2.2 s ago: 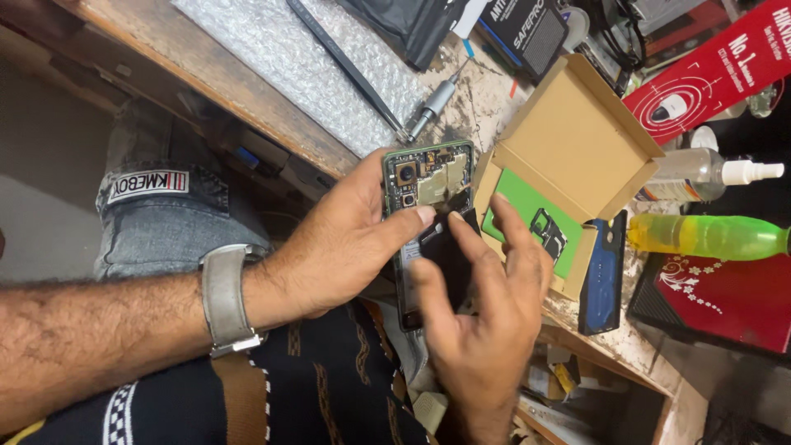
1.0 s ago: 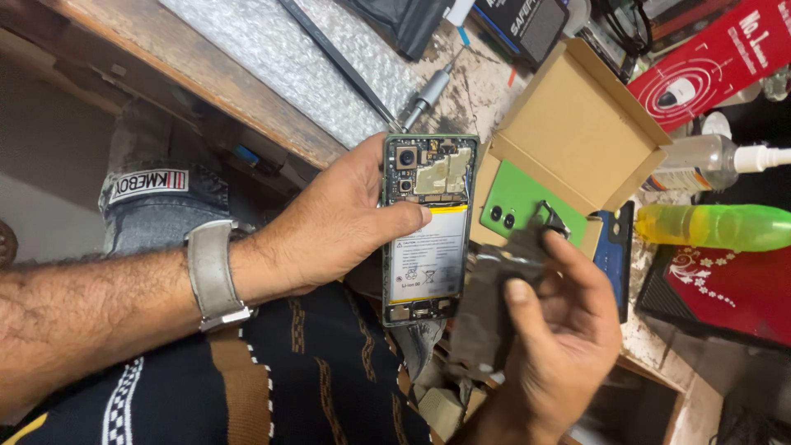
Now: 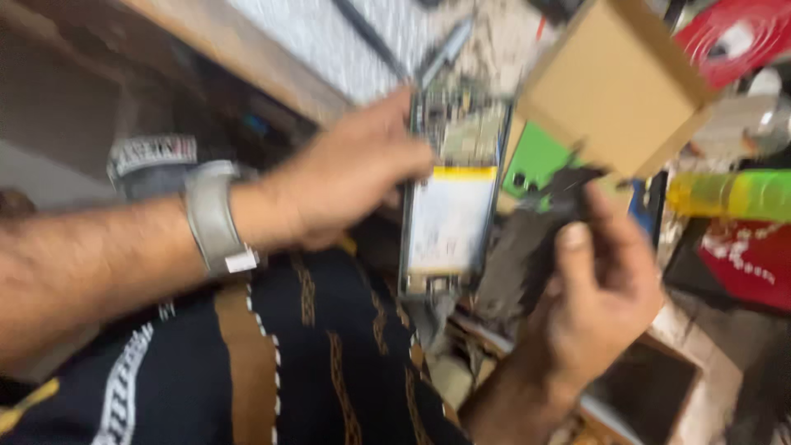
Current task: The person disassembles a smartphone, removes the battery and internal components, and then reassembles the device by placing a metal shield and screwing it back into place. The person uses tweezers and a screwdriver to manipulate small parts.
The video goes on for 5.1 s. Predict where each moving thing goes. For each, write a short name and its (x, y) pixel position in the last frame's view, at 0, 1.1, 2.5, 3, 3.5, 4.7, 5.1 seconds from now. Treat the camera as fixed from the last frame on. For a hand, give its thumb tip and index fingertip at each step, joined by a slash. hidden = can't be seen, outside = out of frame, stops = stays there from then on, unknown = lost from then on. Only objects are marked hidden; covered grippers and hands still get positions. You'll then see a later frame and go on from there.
opened smartphone body: (454, 195) (444, 207) (433, 205) (430, 210) (416, 219) (413, 228) (409, 229)
thin black shielding sheet: (529, 253) (448, 235) (427, 227) (422, 230) (410, 234) (404, 248) (396, 254)
left hand: (432, 157)/(458, 118) (428, 173)/(460, 143) (441, 175)/(451, 157) (441, 168)/(441, 149) (439, 178)/(429, 157) (444, 190)/(424, 170) (445, 197)/(431, 174)
right hand: (566, 228)/(598, 195) (476, 223)/(502, 180) (447, 218)/(473, 170) (441, 218)/(470, 172) (472, 182)/(502, 151) (463, 176)/(467, 144) (468, 177)/(471, 151)

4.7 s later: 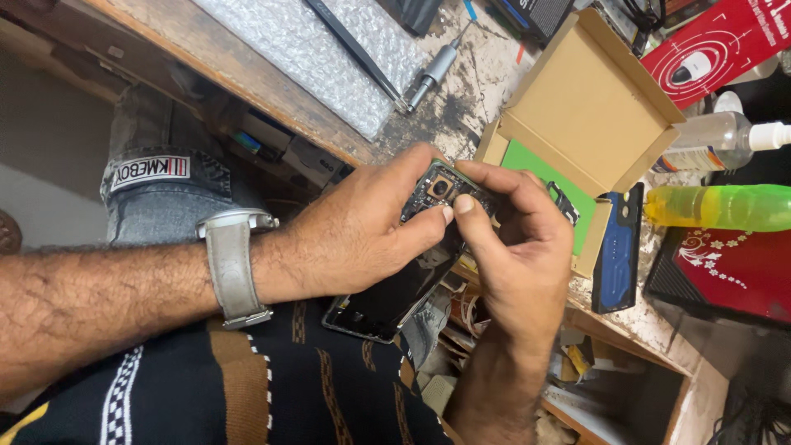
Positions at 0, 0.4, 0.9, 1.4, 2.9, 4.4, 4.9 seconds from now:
opened smartphone body: (412, 251) (408, 252) (424, 248) (419, 245) (405, 230) (413, 254) (406, 261)
thin black shielding sheet: (403, 272) (395, 277) (417, 267) (414, 262) (399, 249) (410, 271) (399, 278)
black motherboard cover plate: (562, 205) (562, 205) hidden hidden (570, 217) (550, 279) (462, 286)
left hand: (443, 214)/(423, 194) (444, 221)/(429, 197) (445, 226)/(450, 179) (445, 217)/(457, 172) (449, 200)/(458, 110) (448, 242)/(462, 142) (430, 253)/(467, 149)
right hand: (462, 199)/(465, 168) (466, 200)/(470, 174) (487, 189)/(494, 162) (506, 208)/(513, 174) (564, 231)/(585, 212) (514, 298)/(563, 255) (455, 324)/(468, 243)

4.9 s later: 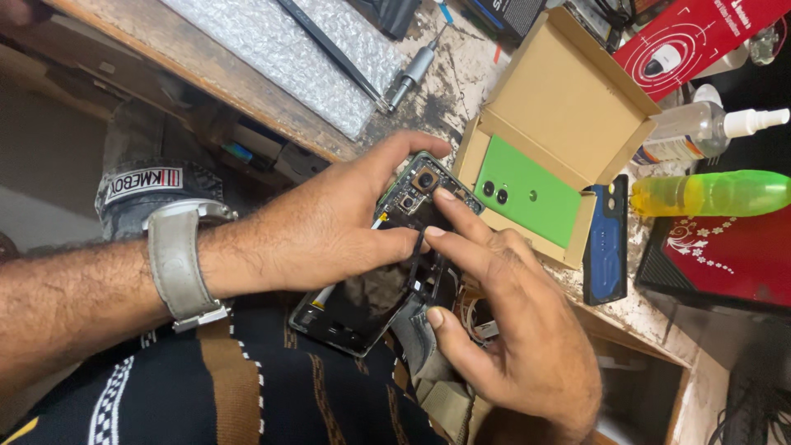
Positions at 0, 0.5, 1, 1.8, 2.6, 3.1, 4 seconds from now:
black motherboard cover plate: (430, 272) (438, 264) (431, 231) (426, 213) (434, 210) (528, 235) (423, 207)
right hand: (435, 316)/(441, 233) (440, 305)/(450, 236) (432, 277)/(440, 221) (427, 253)/(447, 218) (433, 250)/(457, 225) (516, 282)/(551, 249) (426, 249)/(429, 217)

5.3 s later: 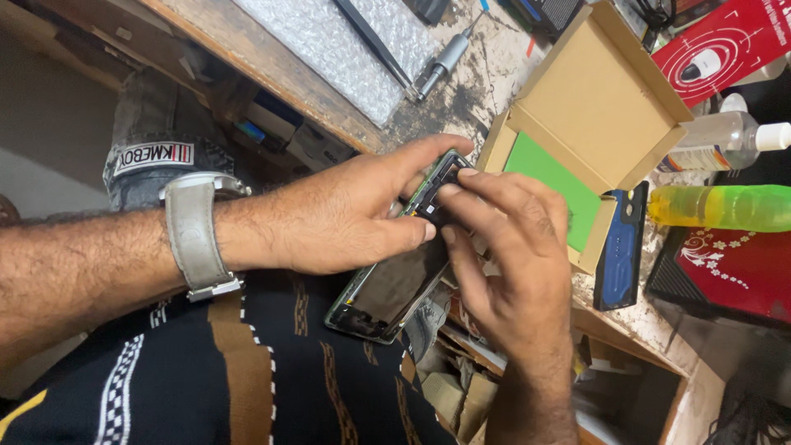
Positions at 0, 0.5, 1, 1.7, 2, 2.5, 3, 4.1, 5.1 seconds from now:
opened smartphone body: (408, 250) (411, 245) (410, 234) (408, 238) (404, 239) (404, 243) (401, 245) (406, 241) (406, 223)
thin black shielding sheet: (399, 272) (401, 268) (401, 259) (396, 266) (399, 272) (396, 277) (390, 285) (393, 264) (393, 253)
black motherboard cover plate: (442, 192) (454, 195) (450, 191) (448, 199) (442, 208) (444, 209) (441, 211) (459, 192) (459, 165)
left hand: (425, 232)/(468, 133) (440, 222)/(466, 135) (428, 211)/(468, 136) (421, 220)/(467, 142) (424, 231)/(468, 145) (428, 233)/(466, 152) (425, 236)/(458, 130) (441, 210)/(506, 129) (436, 193)/(492, 139)
right hand: (447, 233)/(450, 194) (446, 222)/(496, 175) (502, 210)/(503, 179) (499, 212)/(508, 168) (488, 198)/(487, 175) (477, 194)/(477, 184) (463, 188)/(462, 165) (510, 202)/(499, 183) (482, 212)/(500, 170)

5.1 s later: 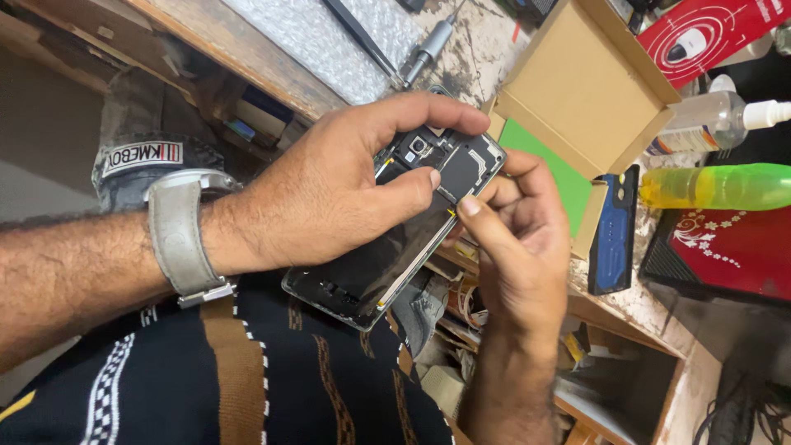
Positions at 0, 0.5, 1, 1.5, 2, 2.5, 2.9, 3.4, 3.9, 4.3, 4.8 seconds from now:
opened smartphone body: (395, 216) (392, 218) (401, 216) (390, 223) (394, 227) (386, 227) (388, 235) (390, 231) (384, 235) stops
thin black shielding sheet: (383, 247) (378, 254) (378, 260) (370, 269) (349, 288) (341, 287) (334, 296) hidden hidden hidden hidden
black motherboard cover plate: (447, 155) (438, 167) (441, 172) (430, 179) (435, 185) (431, 186) (433, 192) (432, 192) (425, 196) stops
left hand: (424, 184)/(480, 127) (427, 190)/(470, 134) (429, 197)/(475, 145) (424, 210)/(483, 93) (416, 213)/(476, 95) (420, 216)/(467, 76) (421, 223)/(453, 74) (419, 218)/(451, 78) (414, 222)/(451, 86) stops
right hand: (473, 202)/(490, 159) (478, 190)/(481, 165) (494, 185)/(487, 169) (478, 181)/(482, 153) (451, 183)/(460, 166) (448, 187)/(451, 160) (455, 200)/(444, 162) (445, 168)/(444, 164) (428, 183)/(434, 152) (431, 189)/(442, 154) (436, 193)/(443, 152)

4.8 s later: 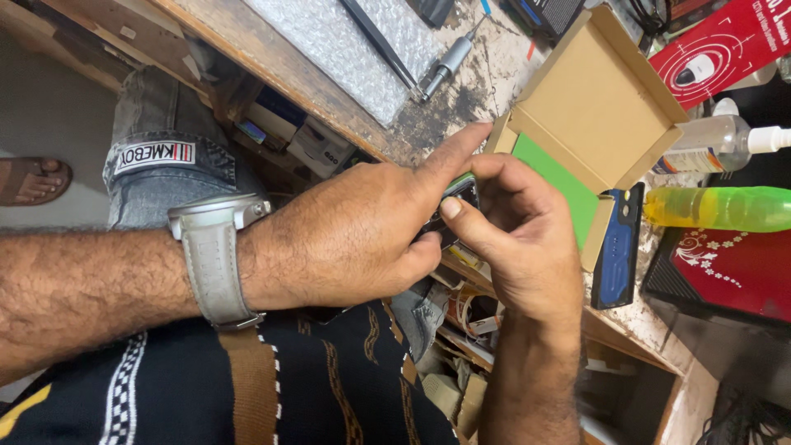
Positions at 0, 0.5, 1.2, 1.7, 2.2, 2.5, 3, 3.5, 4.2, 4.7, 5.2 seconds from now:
opened smartphone body: (399, 248) (399, 253) (395, 262) (395, 257) (407, 250) (412, 253) (385, 263) (391, 247) (417, 254) (422, 177) (421, 180)
thin black shielding sheet: hidden hidden (342, 318) (343, 316) (343, 314) (343, 313) (343, 311) (384, 280) (403, 273) (409, 198) (407, 201)
black motherboard cover plate: (441, 215) (441, 218) (441, 225) (450, 220) (450, 228) (452, 233) (447, 232) (450, 206) (481, 214) (481, 131) (483, 136)
left hand: (432, 240)/(472, 110) (430, 243)/(475, 116) (434, 250)/(471, 123) (423, 250)/(465, 128) (422, 249)/(476, 122) (426, 254)/(473, 128) (436, 255)/(473, 129) (449, 242)/(524, 144) (458, 236)/(522, 137) (462, 160)/(535, 54) (458, 166)/(536, 71)
right hand: (450, 208)/(458, 169) (449, 211)/(456, 176) (447, 216)/(456, 180) (429, 221)/(449, 174) (461, 224)/(464, 191) (463, 229)/(457, 203) (468, 217)/(468, 181) (493, 212)/(484, 192) (542, 235)/(547, 208) (562, 257)/(602, 192) (562, 254)/(594, 189)

